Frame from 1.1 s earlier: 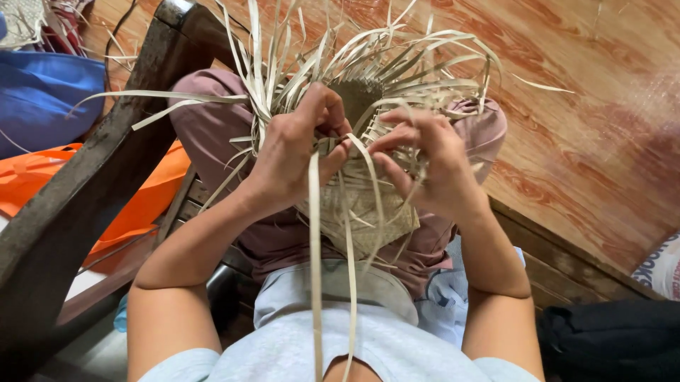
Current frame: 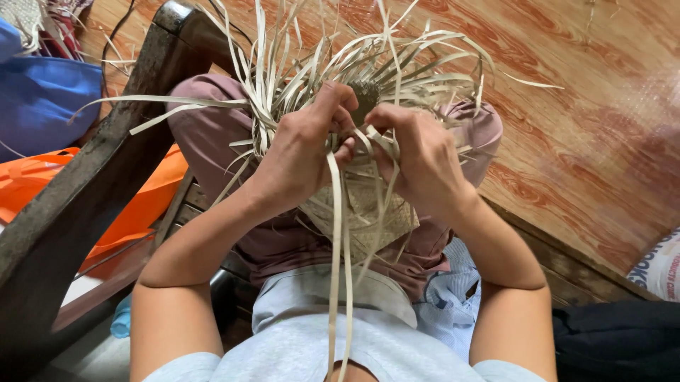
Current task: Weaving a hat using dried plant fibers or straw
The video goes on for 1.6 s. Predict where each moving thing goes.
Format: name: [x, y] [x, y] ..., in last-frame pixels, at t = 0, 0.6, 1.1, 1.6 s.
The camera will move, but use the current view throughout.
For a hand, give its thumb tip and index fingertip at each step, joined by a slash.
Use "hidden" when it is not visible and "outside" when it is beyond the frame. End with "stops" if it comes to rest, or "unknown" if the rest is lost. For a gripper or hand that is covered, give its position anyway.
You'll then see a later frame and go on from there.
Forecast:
partly woven straw hat: [356, 172] [345, 176] stops
left hand: [346, 138]/[353, 106] [333, 141]/[336, 101] [330, 144]/[337, 109] [341, 156]/[335, 112]
right hand: [369, 142]/[379, 117] [353, 179]/[364, 182] [383, 314]/[339, 290] [351, 167]/[346, 114]

